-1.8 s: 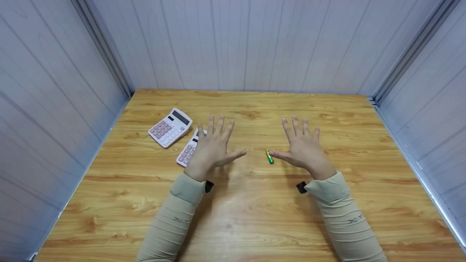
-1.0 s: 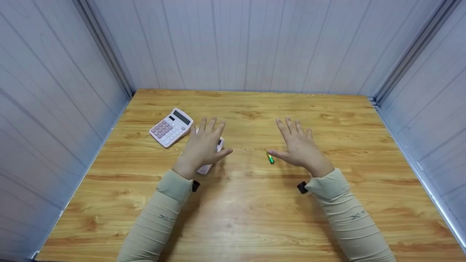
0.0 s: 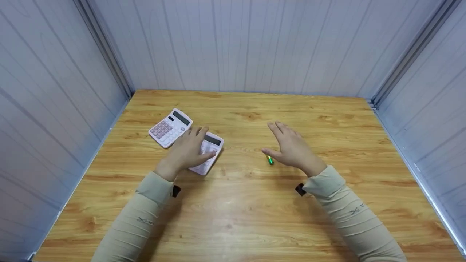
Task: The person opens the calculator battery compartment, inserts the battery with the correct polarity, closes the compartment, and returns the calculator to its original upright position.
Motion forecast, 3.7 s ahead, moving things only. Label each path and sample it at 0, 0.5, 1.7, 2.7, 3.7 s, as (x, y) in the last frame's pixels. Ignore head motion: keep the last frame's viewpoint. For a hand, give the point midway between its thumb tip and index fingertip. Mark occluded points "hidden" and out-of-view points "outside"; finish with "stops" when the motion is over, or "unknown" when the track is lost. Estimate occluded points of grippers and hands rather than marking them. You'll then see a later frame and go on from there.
left hand: (209, 138) (203, 140) (185, 148) (181, 157) (182, 160)

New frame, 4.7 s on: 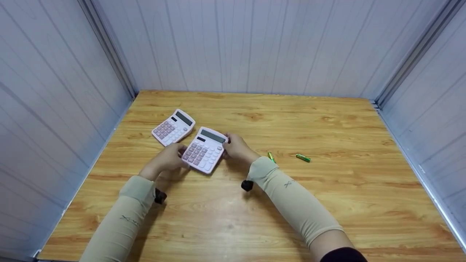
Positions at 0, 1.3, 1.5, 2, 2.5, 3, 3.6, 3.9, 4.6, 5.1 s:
pink calculator: (205, 150) (221, 137) (224, 138) (233, 138) (243, 137) (251, 138) (260, 141) (264, 141) (260, 136) (260, 135)
left hand: (187, 157) (203, 144) (205, 144) (214, 144) (225, 141) (235, 141) (247, 147) (248, 146) (246, 138) (243, 134)
right hand: (219, 139) (236, 128) (239, 128) (249, 128) (260, 128) (266, 131) (274, 133) (275, 134) (282, 123) (280, 126)

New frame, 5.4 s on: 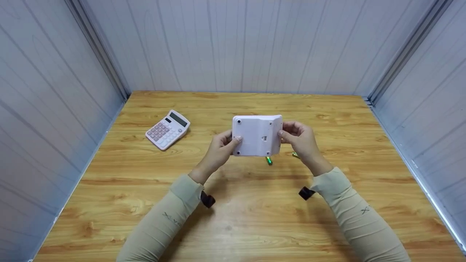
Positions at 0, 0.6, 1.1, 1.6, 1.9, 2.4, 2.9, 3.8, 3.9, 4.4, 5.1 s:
pink calculator: (257, 135) (256, 138) (255, 139) (254, 138) (255, 138) (254, 138) (252, 136) (253, 134) (253, 135) (251, 135) (245, 134)
left hand: (240, 134) (239, 133) (238, 133) (238, 132) (239, 131) (239, 130) (237, 130) (238, 128) (238, 128) (236, 129) (229, 128)
right hand: (276, 128) (276, 132) (274, 132) (273, 129) (265, 129) (265, 130) (264, 127) (261, 133) (261, 134) (262, 134) (269, 139)

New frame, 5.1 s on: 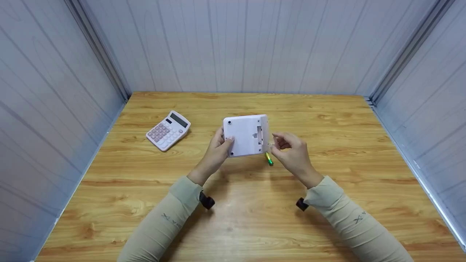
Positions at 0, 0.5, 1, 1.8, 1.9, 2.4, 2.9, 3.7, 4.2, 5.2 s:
green and gold battery: (269, 159) (269, 159) (269, 159) (269, 159) (269, 159) (269, 159) (269, 159) (269, 157) (267, 156) (270, 140)
pink battery cover: (273, 143) (278, 148) (278, 158) (284, 169) (284, 169) stops
right hand: (270, 140) (274, 146) (275, 155) (279, 167) (279, 168) (279, 169) (272, 161) (266, 160) (265, 159) (268, 141)

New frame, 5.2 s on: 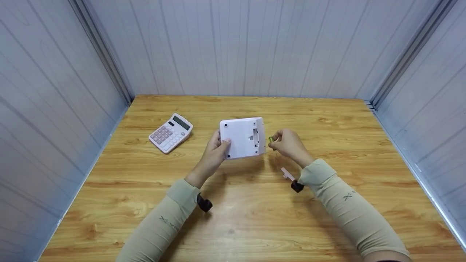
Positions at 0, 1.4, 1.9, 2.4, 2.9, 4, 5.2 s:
right hand: (269, 143) (269, 134) (268, 135) (264, 133) (262, 135) (265, 133) (266, 134)

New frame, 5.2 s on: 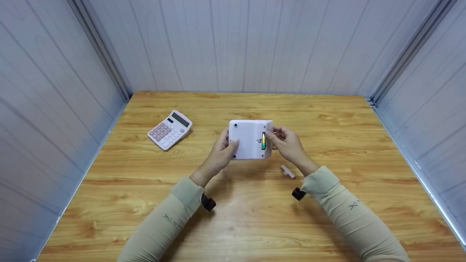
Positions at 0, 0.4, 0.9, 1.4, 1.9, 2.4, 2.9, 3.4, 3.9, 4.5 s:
right hand: (266, 131) (272, 131) (276, 138) (278, 145) (280, 152) (281, 157) (281, 163) (280, 170) stops

